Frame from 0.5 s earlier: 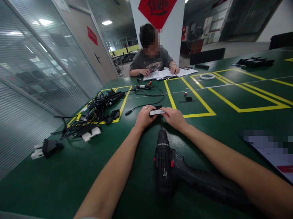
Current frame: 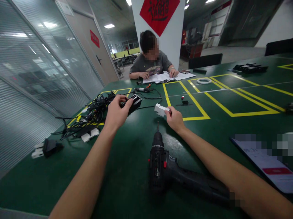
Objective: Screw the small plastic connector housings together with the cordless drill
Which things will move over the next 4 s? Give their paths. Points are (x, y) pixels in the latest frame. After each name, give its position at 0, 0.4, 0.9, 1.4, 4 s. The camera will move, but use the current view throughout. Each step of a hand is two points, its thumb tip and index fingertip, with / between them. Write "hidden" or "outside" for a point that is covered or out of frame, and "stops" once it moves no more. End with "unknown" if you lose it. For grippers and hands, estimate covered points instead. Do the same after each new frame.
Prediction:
black plastic connector housing: (133, 104) (70, 160) (63, 171) (64, 172) hidden
white plastic connector insert: (162, 110) (158, 114) (159, 115) (155, 116) hidden
left hand: (131, 102)/(128, 101) (73, 159)/(67, 160) (68, 166)/(62, 168) (68, 151)/(60, 149) unknown
right hand: (166, 111)/(165, 109) (163, 113)/(162, 111) (164, 115)/(163, 112) (159, 117)/(158, 115) (151, 125)/(148, 121)

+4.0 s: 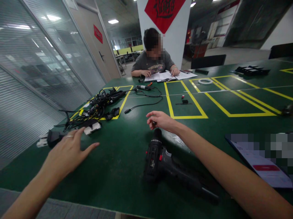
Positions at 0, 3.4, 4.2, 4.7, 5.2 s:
white plastic connector insert: hidden hidden (154, 118) (150, 119) (147, 122)
right hand: (150, 121)/(147, 117) (163, 117)/(160, 119) (164, 117)/(160, 118) (165, 117)/(162, 116) (172, 181)/(173, 160)

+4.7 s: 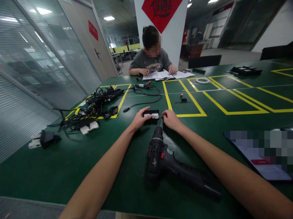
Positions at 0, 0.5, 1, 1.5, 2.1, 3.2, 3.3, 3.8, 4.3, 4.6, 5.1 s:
black cordless drill: (168, 162) (165, 160) (200, 142) (121, 111) (129, 125) (134, 131) (135, 132) (134, 132) (136, 134) stops
black plastic connector housing: (152, 114) (149, 116) (149, 116) (149, 116) (151, 113) (158, 108) stops
white plastic connector insert: (152, 116) (149, 119) (149, 119) (149, 119) (151, 114) (160, 110) stops
right hand: (165, 115)/(162, 115) (174, 178)/(174, 157) (195, 160)/(201, 149) (166, 128)/(162, 124) (149, 116)/(149, 109) (157, 110)/(159, 103) (157, 110)/(159, 103) (157, 110)/(158, 105) stops

